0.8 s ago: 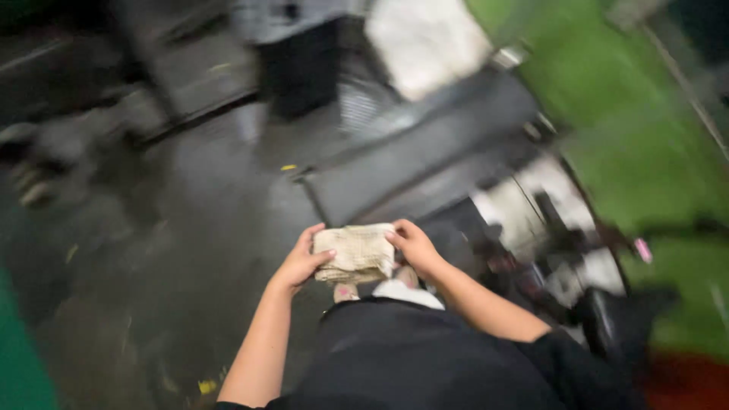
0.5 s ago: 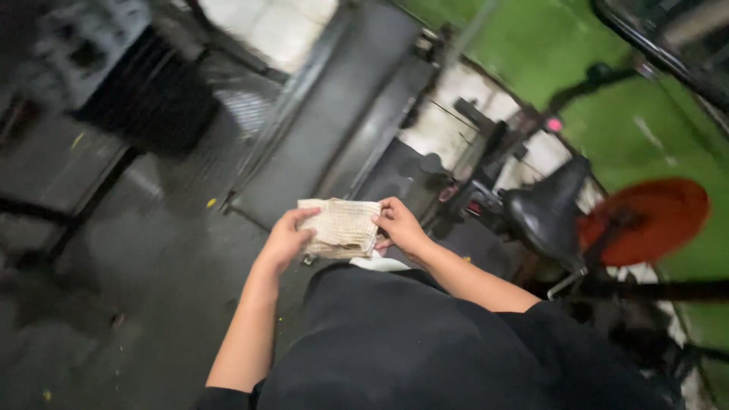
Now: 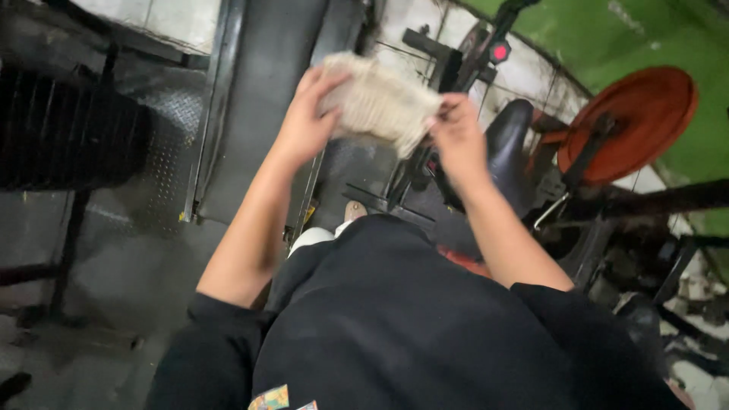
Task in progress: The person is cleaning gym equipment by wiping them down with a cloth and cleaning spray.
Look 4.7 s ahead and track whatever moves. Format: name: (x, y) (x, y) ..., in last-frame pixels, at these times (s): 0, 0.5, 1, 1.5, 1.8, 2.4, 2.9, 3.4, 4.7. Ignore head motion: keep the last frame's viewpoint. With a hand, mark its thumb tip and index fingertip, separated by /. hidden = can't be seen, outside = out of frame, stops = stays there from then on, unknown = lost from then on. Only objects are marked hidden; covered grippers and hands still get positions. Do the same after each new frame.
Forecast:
beige cleaning cloth: (378, 102) (499, 126) (507, 158) (488, 164) (496, 165) (518, 178) (506, 193) (496, 197) (521, 200)
left hand: (335, 115)/(346, 77) (453, 106)/(490, 80) (502, 140)/(532, 112) (500, 142)/(491, 112) (513, 143)/(498, 117) (531, 158)/(512, 119) (517, 169)/(500, 129) (508, 174)/(512, 136) (513, 201)/(522, 200)
right hand: (427, 122)/(436, 106) (540, 143)/(550, 137) (521, 176)/(545, 171) (521, 176)/(512, 197) (526, 180)/(515, 197) (551, 196)/(536, 209) (541, 212)/(528, 223) (527, 230)/(519, 232) (329, 322)/(343, 317)

